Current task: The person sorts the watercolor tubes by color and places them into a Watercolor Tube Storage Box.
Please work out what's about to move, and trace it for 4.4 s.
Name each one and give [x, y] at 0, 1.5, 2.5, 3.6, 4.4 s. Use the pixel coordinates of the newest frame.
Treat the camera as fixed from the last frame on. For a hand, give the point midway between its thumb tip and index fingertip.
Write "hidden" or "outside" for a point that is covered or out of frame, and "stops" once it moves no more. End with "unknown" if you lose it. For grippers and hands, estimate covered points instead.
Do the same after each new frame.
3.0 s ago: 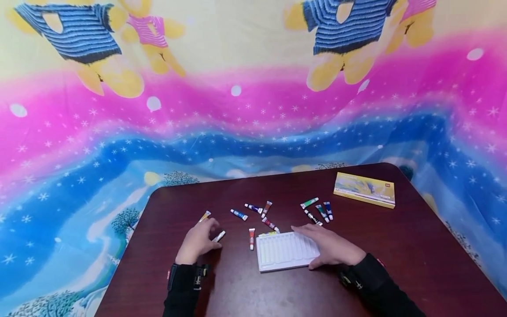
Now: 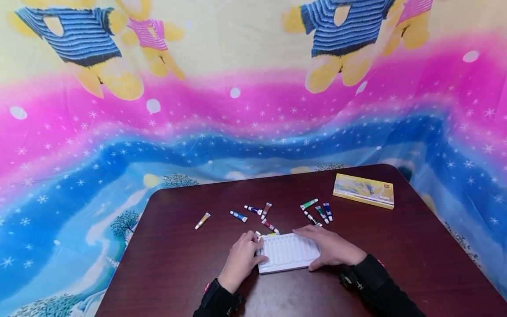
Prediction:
lemon yellow paint tube: [269, 235] [261, 223] [241, 210] [265, 242] [265, 248]
left hand: [266, 255] [261, 223] [243, 204] [267, 237] [270, 250]

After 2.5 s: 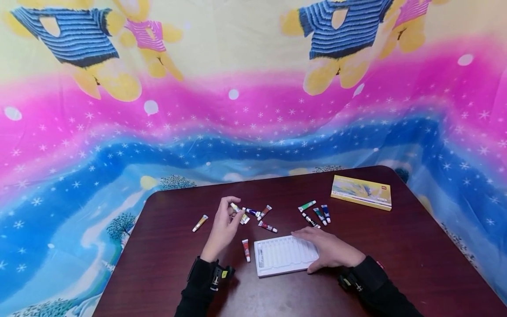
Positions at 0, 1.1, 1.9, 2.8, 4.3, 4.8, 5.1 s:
lemon yellow paint tube: [239, 212] [263, 244] [263, 250] stops
left hand: [241, 206] [266, 239] [268, 252] [244, 234] [275, 256] [271, 245] [218, 214]

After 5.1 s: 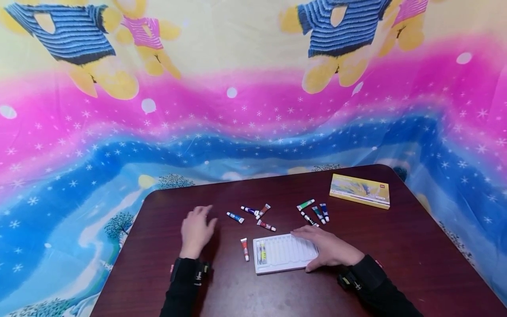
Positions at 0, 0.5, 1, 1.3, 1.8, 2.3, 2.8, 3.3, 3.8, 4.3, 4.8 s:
ochre paint tube: [200, 222] [202, 223] [211, 211] [212, 204] [208, 203] [200, 207] [212, 207] [230, 213] [237, 216] [239, 217] [244, 222]
left hand: [216, 213] [199, 224] [211, 210] [211, 203] [206, 202] [197, 193] [217, 199] [236, 208] [244, 214] [247, 214] [250, 219]

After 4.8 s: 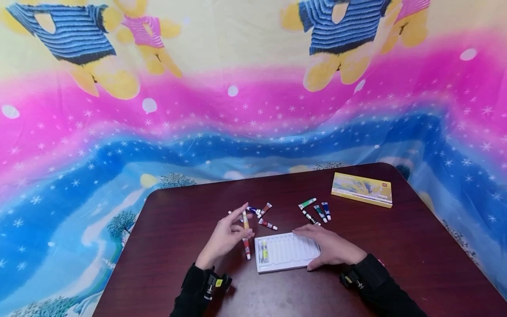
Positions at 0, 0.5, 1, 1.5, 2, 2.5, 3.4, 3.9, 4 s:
ochre paint tube: [246, 221] [263, 243] [268, 242] [269, 249] stops
left hand: [251, 218] [270, 240] [274, 242] [274, 245] [274, 248] [273, 248] [271, 246] [270, 251] [270, 251]

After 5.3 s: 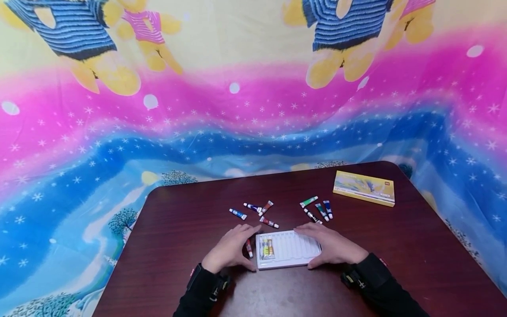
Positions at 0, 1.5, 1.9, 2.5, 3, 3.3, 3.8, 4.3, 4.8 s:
orange-red paint tube: [249, 247] [241, 226] [241, 221] [243, 219] [241, 214] [240, 214] [240, 216] [241, 218] [244, 218]
left hand: [259, 248] [246, 225] [247, 214] [249, 218] [245, 212] [244, 211] [244, 210] [247, 213] [250, 214]

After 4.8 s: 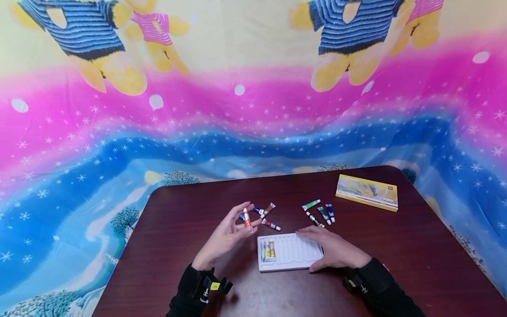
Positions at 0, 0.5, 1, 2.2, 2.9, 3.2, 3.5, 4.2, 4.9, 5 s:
orange-red paint tube: [247, 219] [247, 220] [249, 220] [264, 230] [276, 247] stops
left hand: [252, 216] [252, 216] [252, 217] [268, 231] [279, 246] [280, 248] [280, 248] [278, 252] [273, 236] [271, 226]

